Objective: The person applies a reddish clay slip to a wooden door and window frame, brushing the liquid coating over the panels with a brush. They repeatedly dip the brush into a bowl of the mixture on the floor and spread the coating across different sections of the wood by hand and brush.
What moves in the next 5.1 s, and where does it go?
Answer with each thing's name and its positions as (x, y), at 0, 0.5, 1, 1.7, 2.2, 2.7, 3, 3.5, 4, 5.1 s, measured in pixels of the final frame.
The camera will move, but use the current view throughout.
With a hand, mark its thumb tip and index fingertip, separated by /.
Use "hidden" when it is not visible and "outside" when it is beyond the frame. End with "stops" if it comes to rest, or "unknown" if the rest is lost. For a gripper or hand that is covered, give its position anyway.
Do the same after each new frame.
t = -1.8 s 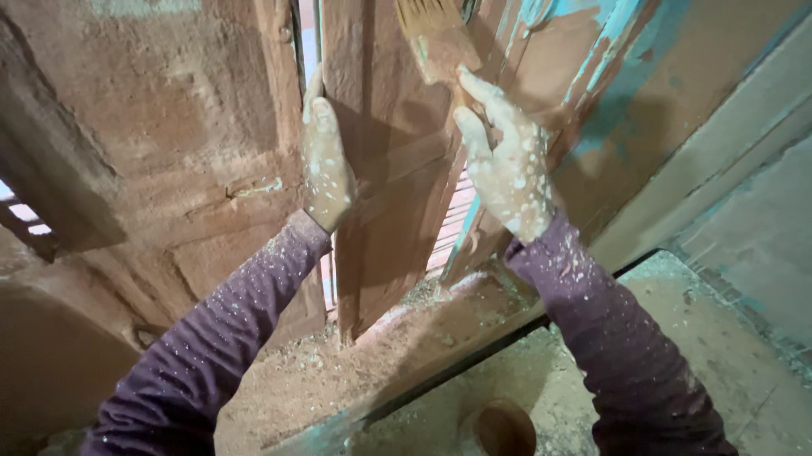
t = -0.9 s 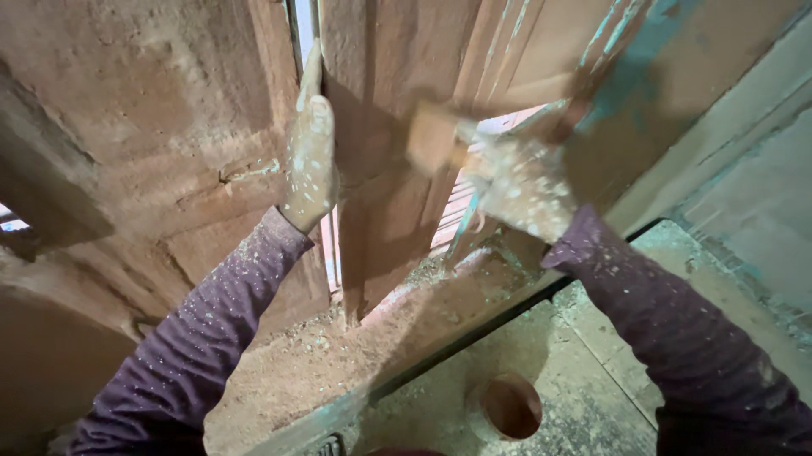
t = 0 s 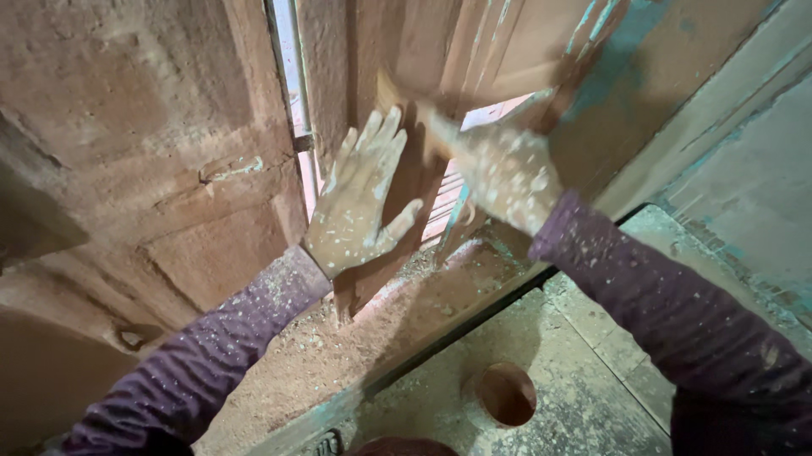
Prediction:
wooden-handled flat paintbrush: (416, 111) (430, 101) (451, 44) (428, 166) (431, 192) (407, 190) (456, 42) (442, 135) (453, 128) (354, 268)
left hand: (415, 206)/(399, 132) (396, 198)/(394, 149) (411, 242)/(390, 157) (394, 234)/(376, 150) (381, 252)/(373, 181) (396, 264)/(379, 216) (365, 241)/(375, 211) (377, 253)/(362, 192) (366, 272)/(362, 186) (321, 331)/(309, 220)
right hand: (480, 153)/(451, 113) (480, 139)/(455, 91) (507, 128)/(482, 72) (457, 176)/(447, 159) (453, 196)/(446, 181) (435, 198)/(419, 186) (492, 122)/(490, 74) (470, 184)/(469, 164) (475, 179)/(467, 144) (424, 266)/(405, 244)

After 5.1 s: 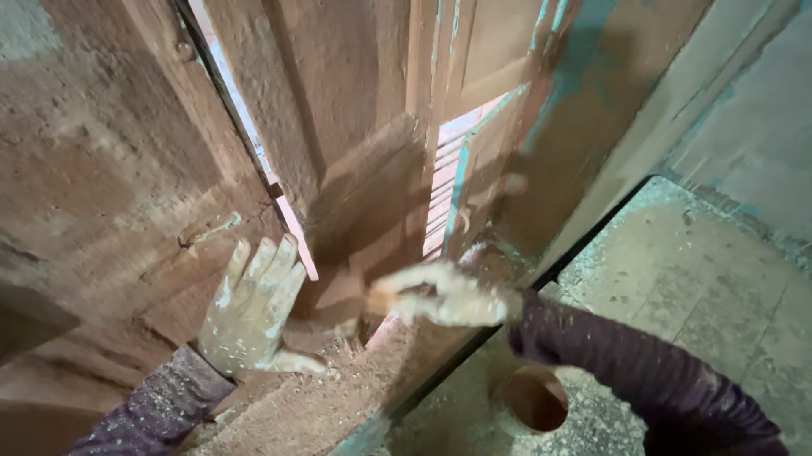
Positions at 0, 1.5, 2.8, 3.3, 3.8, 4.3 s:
wooden-handled flat paintbrush: (355, 299) (357, 265) (411, 89) (432, 97) (427, 175) (414, 123)
left hand: (328, 372)/(297, 263) (328, 350)/(295, 253) (360, 330)/(332, 258) (365, 319)/(340, 251) (388, 300)/(366, 230) (380, 272)/(358, 203)
right hand: (425, 285)/(404, 265) (431, 255)/(407, 228) (485, 132)/(459, 111) (485, 141)/(455, 118) (470, 181)/(440, 149) (484, 160)/(450, 123)

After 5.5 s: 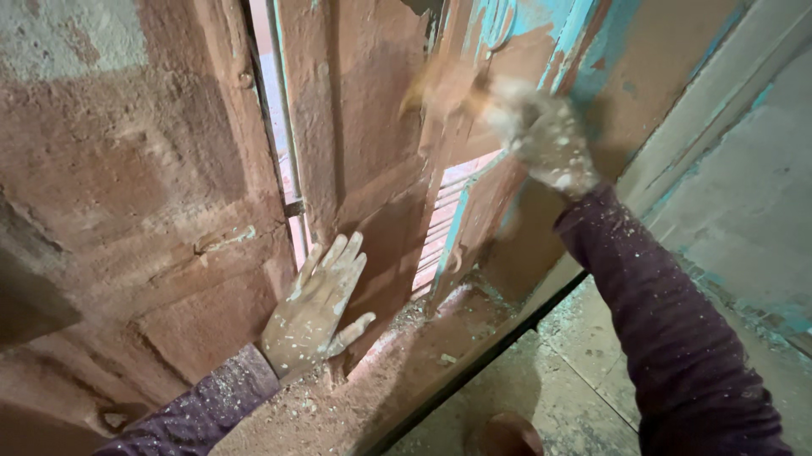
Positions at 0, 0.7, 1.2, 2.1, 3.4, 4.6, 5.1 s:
wooden-handled flat paintbrush: (454, 94) (467, 40) (428, 203) (442, 43) (492, 25) (386, 59) (434, 38)
left hand: (369, 316)/(359, 252) (385, 322)/(374, 257) (379, 325)/(369, 263) (388, 323)/(379, 259) (390, 319)/(381, 258) (382, 259)/(344, 181) (385, 262)/(348, 188)
right hand: (494, 141)/(492, 108) (533, 65)/(540, 22) (474, 176)/(461, 157) (506, 94)/(497, 68) (515, 82)/(498, 32) (458, 134)/(434, 98) (497, 124)/(454, 90)

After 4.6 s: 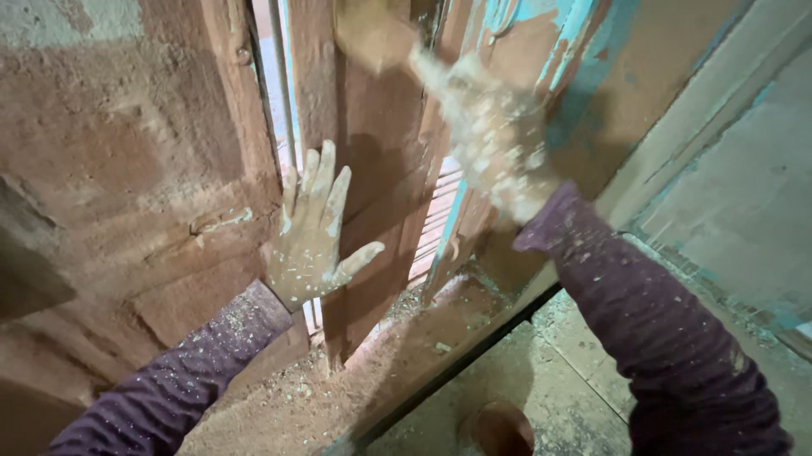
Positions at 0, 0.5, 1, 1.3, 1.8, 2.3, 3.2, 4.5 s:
wooden-handled flat paintbrush: (387, 41) (437, 20) (410, 107) (388, 257) (415, 393) (490, 426) outside outside
left hand: (379, 245)/(343, 166) (382, 248)/(346, 172) (374, 254)/(344, 190) (374, 342)/(349, 288) (386, 407)/(369, 362) outside/(445, 413) outside/(476, 446) outside
right hand: (459, 120)/(435, 82) (497, 111)/(456, 74) (471, 187)/(442, 137) (427, 277)/(398, 264) (436, 419)/(439, 396) (486, 450)/(496, 426) outside/(497, 451) outside

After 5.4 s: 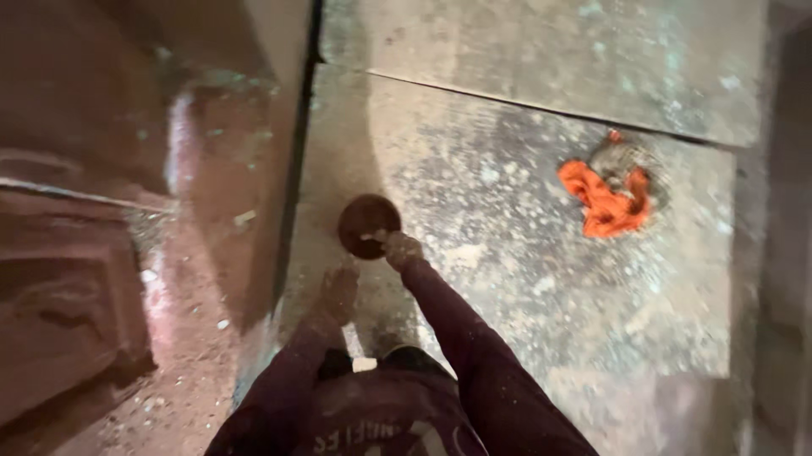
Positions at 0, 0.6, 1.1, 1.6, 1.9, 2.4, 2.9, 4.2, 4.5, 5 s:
wooden-handled flat paintbrush: (377, 237) (385, 251) (378, 247) (393, 250) (389, 237) (384, 247) (339, 230) (238, 421) outside outside
left hand: (358, 295)/(359, 261) (368, 258)/(365, 223) (358, 264)/(357, 228) (352, 287)/(351, 242) (352, 285)/(347, 247) (372, 273)/(363, 240) (364, 268)/(354, 256) outside outside outside
right hand: (374, 235)/(370, 229) (396, 281)/(391, 274) (400, 265)/(390, 243) (408, 289)/(411, 284) (405, 259)/(403, 243) (417, 267)/(412, 258) (366, 248)/(354, 233) (278, 441)/(248, 435) outside outside

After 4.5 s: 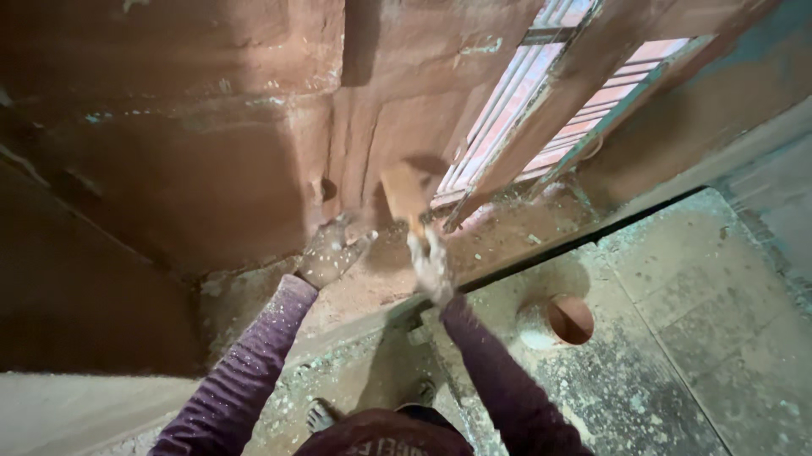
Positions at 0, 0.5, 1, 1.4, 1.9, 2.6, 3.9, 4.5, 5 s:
wooden-handled flat paintbrush: (407, 203) (387, 214) (415, 141) (400, 205) (394, 227) (393, 216) (391, 210) (376, 231) (379, 244)
left hand: (375, 238)/(365, 217) (365, 228)/(344, 204) (371, 218)/(343, 197) (370, 210)/(360, 182) (332, 169)/(354, 137) (343, 164)/(359, 137) (338, 187)/(364, 139) (321, 165)/(325, 151) (335, 165)/(342, 142)
right hand: (406, 229)/(416, 215) (378, 216)/(396, 207) (408, 174)/(413, 172) (389, 209)/(406, 200) (385, 216)/(395, 213) (391, 210)/(396, 210) (391, 212)/(397, 219) (375, 229)/(380, 235) (377, 243)/(388, 240)

